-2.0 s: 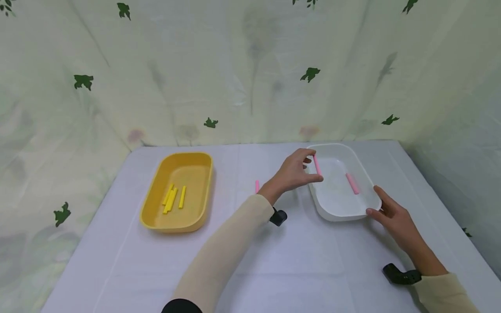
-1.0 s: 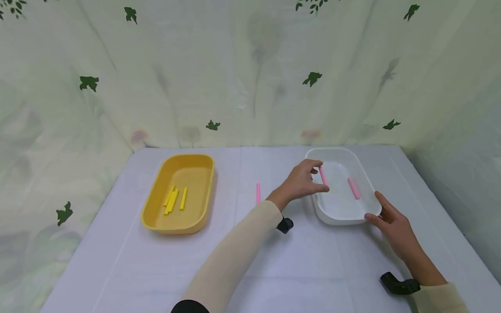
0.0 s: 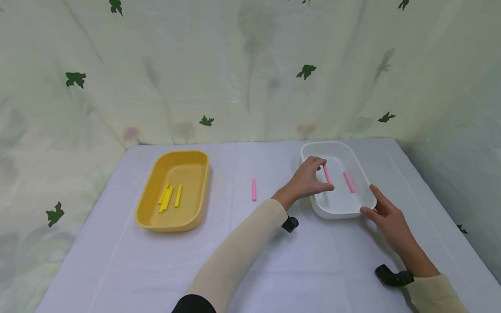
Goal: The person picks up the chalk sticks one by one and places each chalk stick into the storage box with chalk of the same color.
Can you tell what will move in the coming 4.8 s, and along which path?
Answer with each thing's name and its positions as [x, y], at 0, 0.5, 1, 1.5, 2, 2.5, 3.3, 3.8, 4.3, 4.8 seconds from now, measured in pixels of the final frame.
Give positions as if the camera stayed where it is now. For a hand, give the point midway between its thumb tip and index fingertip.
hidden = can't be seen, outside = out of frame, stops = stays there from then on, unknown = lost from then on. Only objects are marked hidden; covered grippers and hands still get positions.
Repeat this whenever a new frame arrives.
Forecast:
pink chalk stick: [327, 174] [328, 189] stops
pink chalk stick: [254, 190] [254, 190] [254, 190] [254, 190] [251, 190] [250, 189] [259, 172] [261, 167] [274, 169] [294, 168]
left hand: [322, 175] [310, 168] [266, 178] [246, 187] [247, 188] [247, 188] [257, 171] [258, 165] [272, 167] [290, 167]

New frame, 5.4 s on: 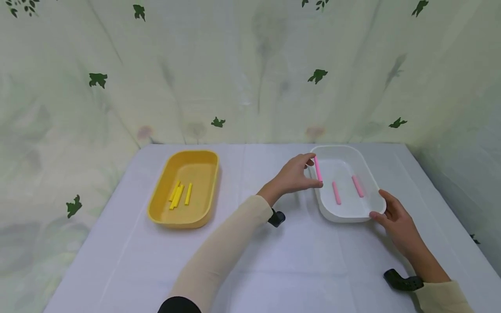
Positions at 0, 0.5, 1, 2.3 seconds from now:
pink chalk stick: [318, 169] [325, 173] [327, 176] hidden
left hand: [311, 169] [319, 174] stops

